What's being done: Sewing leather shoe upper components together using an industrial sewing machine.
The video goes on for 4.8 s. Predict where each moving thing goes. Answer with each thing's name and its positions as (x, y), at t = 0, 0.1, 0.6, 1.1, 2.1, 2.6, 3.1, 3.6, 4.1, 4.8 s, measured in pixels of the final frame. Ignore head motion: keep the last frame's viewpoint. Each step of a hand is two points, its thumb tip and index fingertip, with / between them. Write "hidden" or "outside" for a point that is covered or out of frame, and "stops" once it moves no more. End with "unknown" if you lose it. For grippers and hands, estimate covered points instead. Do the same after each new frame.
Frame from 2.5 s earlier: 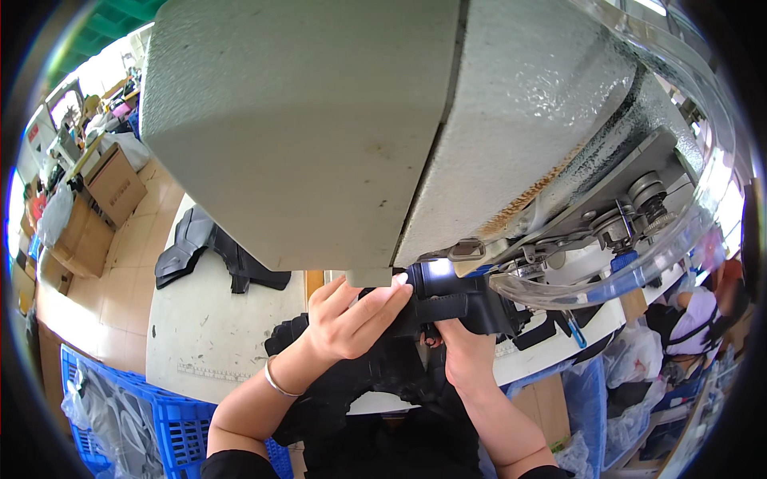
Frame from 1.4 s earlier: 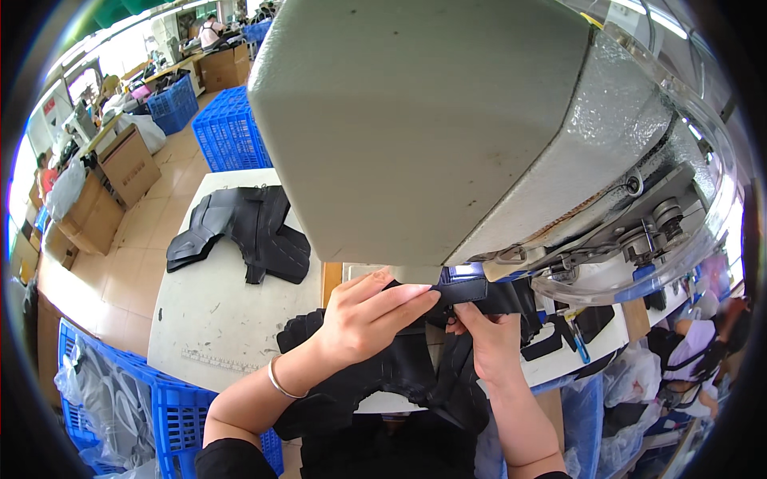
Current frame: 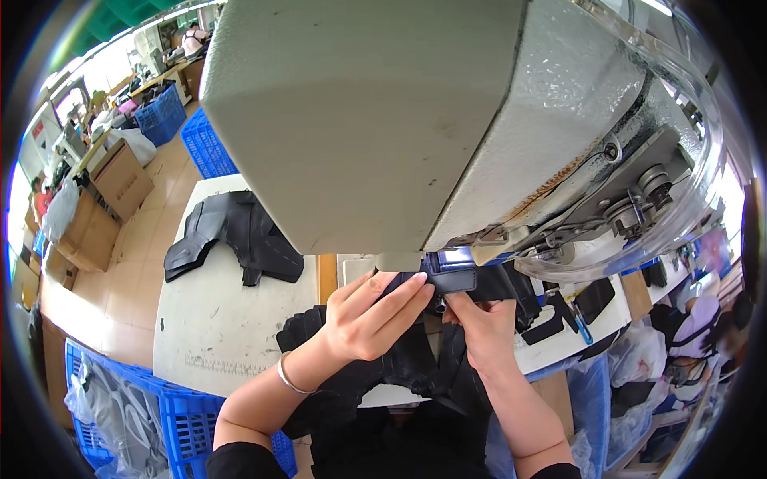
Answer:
black leather boot upper: (458, 285) (456, 285) (452, 273) (438, 271) (433, 269) (431, 263) (427, 261) (421, 258) (398, 297) (364, 349)
left hand: (409, 296)/(421, 286) (405, 294)/(419, 287) (403, 286)/(420, 274) (402, 280)/(415, 269) (406, 274)/(415, 266) (397, 269)/(412, 266) (399, 266)/(411, 262) (396, 264)/(403, 259) (343, 217)/(356, 203) (309, 369)/(328, 350)
right hand: (448, 287)/(449, 285) (446, 291)/(448, 278) (449, 274)/(446, 279) (445, 291)/(450, 282) (452, 281)/(451, 277) (458, 278)/(449, 267) (458, 269)/(450, 255) (447, 258)/(448, 249) (442, 275)/(447, 269) (400, 364)/(387, 349)

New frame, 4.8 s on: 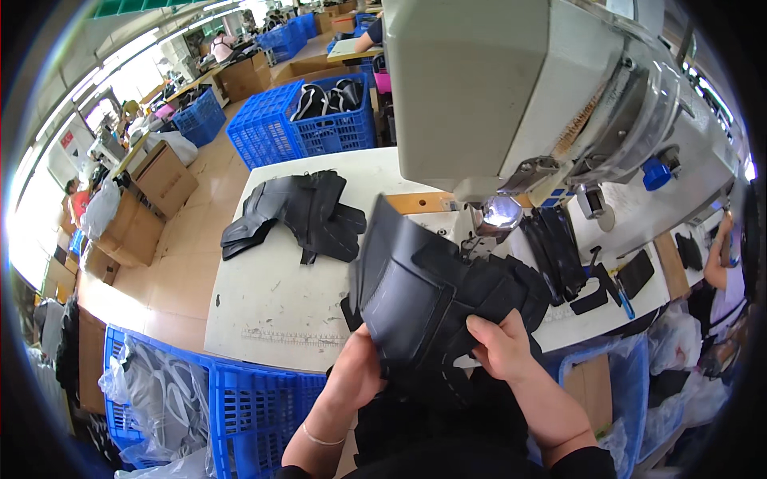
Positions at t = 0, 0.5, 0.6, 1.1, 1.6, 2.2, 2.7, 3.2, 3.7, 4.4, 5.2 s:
black leather boot upper: (429, 305) (449, 327) (442, 332) (446, 336) (449, 343) (444, 343) (440, 341) (429, 354) (431, 352) (422, 353) (409, 347)
left hand: (376, 327)/(393, 311) (445, 357)/(437, 333) (441, 359)/(431, 336) (469, 388)/(468, 387) (468, 389)/(473, 399) (472, 393)/(472, 407) (473, 389)/(473, 387) (469, 396)/(469, 390) (462, 390)/(461, 380) (460, 390)/(460, 377) (456, 388)/(457, 373)
right hand: (464, 317)/(452, 303) (488, 305)/(484, 301) (485, 306)/(478, 304) (487, 313)/(482, 313) (490, 311)/(490, 321) (494, 312)/(496, 324) (494, 321)/(496, 328) (488, 336)/(490, 334) (491, 332)/(490, 330) (460, 350)/(475, 342) (471, 353)/(475, 342)

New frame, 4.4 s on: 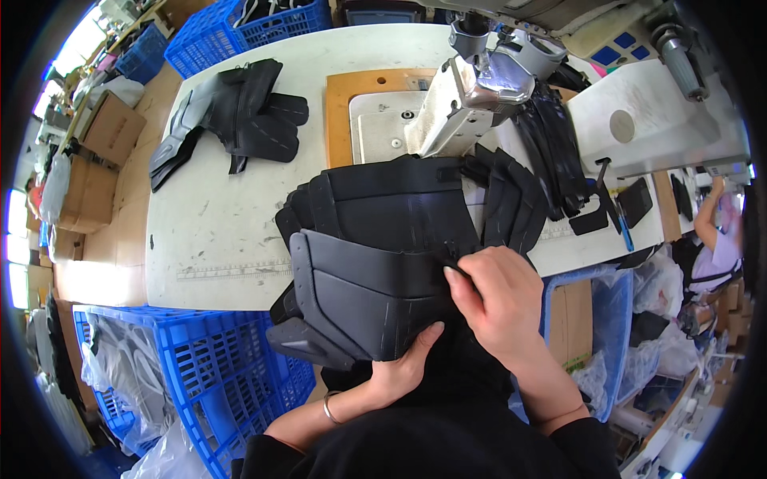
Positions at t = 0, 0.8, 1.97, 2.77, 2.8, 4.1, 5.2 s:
black leather boot upper: (386, 299) (354, 297) (395, 283) (197, 119) (207, 122) (197, 90) (197, 90)
black leather boot upper: (405, 206) (405, 206) (405, 206) (405, 206) (405, 206) (426, 244) (429, 194)
black zipper strip: hidden hidden hidden hidden hidden (600, 173) (502, 199)
left hand: (440, 328)/(439, 310) (436, 327)/(435, 306) (438, 324)/(439, 300) (209, 141)/(211, 145) (214, 144)/(215, 152) (432, 207)/(440, 174) (457, 117)/(439, 82)
right hand: (439, 278)/(461, 269) (457, 286)/(463, 270) (486, 279)/(476, 261) (528, 195)/(514, 185) (534, 177)/(522, 166) (629, 156)/(654, 118) (492, 138)/(503, 175)

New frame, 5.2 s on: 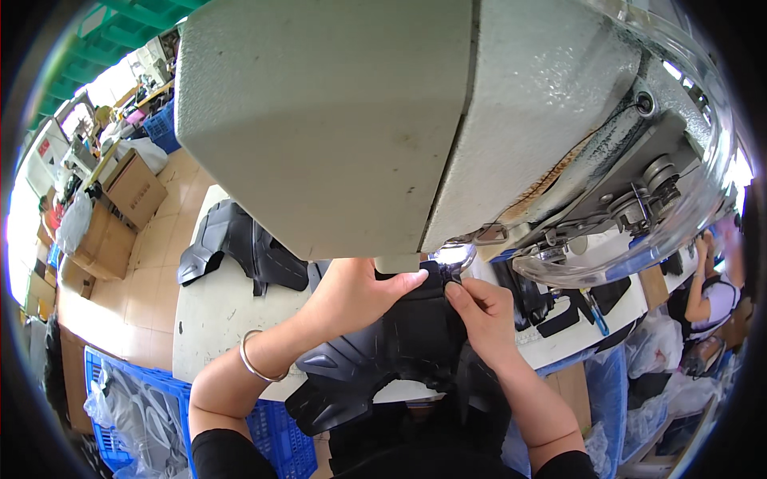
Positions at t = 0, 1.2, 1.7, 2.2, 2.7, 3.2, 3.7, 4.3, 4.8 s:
black leather boot upper: (395, 338) (399, 329) (401, 328) (394, 329) (389, 330) (385, 331) (386, 329) stops
left hand: (420, 278)/(408, 247) (400, 235)/(419, 225) (418, 250)/(413, 233) (416, 256)/(421, 235) (428, 267)/(427, 236) (433, 267)/(428, 234) (430, 268)/(425, 234) (431, 269)/(427, 228) (428, 262)/(426, 235)
right hand: (449, 286)/(461, 310) (448, 271)/(466, 302) (445, 267)/(463, 299) (447, 273)/(464, 291) (467, 255)/(472, 241) (451, 263)/(453, 255) (456, 290)/(460, 255) (449, 293)/(458, 254) (447, 287)/(457, 251)

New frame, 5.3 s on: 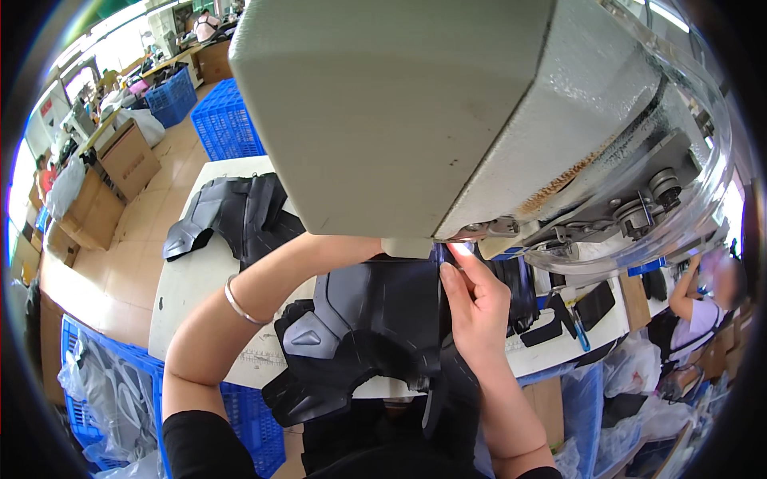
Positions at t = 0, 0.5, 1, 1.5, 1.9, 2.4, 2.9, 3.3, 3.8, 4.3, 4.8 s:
black leather boot upper: (383, 311) (399, 317) (400, 315) (404, 310) (402, 312) (402, 313) (401, 312) (406, 309) (412, 307) (418, 307) (411, 307)
black zipper strip: (441, 326) (443, 319) (448, 320) (451, 316) (449, 317) (450, 316) (451, 320) (450, 318) (449, 305) stops
left hand: (417, 240)/(420, 217) (395, 304)/(427, 271) (410, 299)/(428, 270) (416, 288)/(429, 261) (413, 299)/(425, 280) (415, 304)/(426, 293) (421, 304)/(430, 292) (420, 302)/(425, 297) (419, 284)/(428, 275) (408, 280)/(423, 262) (414, 298)/(428, 289)
right hand: (444, 269)/(445, 272) (436, 296)/(481, 256) (439, 321)/(441, 347) (444, 310)/(452, 345) (442, 320)/(446, 345) (444, 322)/(441, 342) (443, 330)/(456, 353) (446, 325)/(455, 355) (445, 307)/(453, 338) (445, 288)/(435, 306) (443, 300)/(428, 299)

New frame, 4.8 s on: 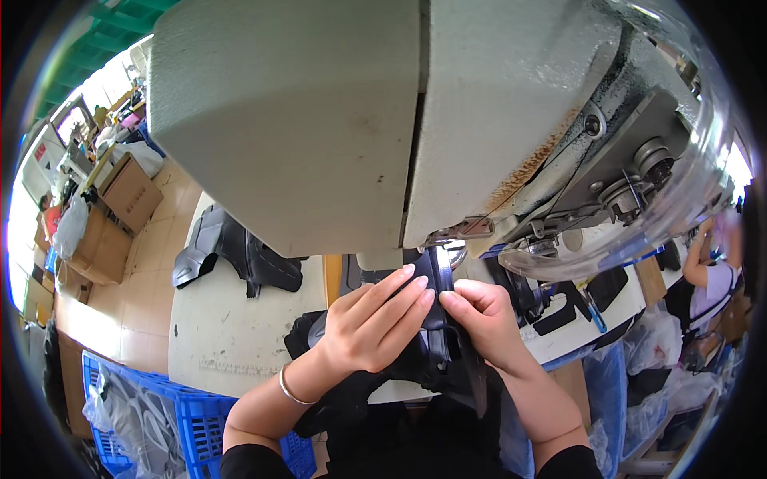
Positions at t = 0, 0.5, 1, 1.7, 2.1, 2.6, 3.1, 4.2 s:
black leather boot upper: (410, 311) (407, 311) (424, 299) (445, 295) (446, 279) (457, 282) stops
black zipper strip: (447, 299) (447, 293) (444, 273) (443, 267) (441, 261) (440, 267) stops
left hand: (411, 302)/(423, 292) (414, 296)/(422, 289) (405, 276)/(417, 262) (412, 284)/(424, 272) (419, 281)/(425, 269) (410, 288)/(419, 275) stops
right hand: (442, 300)/(428, 301) (443, 288)/(455, 314) (479, 272)/(473, 281) (489, 299)/(479, 297) (495, 251)/(475, 247) (442, 300)/(448, 271) (443, 289)/(442, 281) (467, 284)/(449, 273)

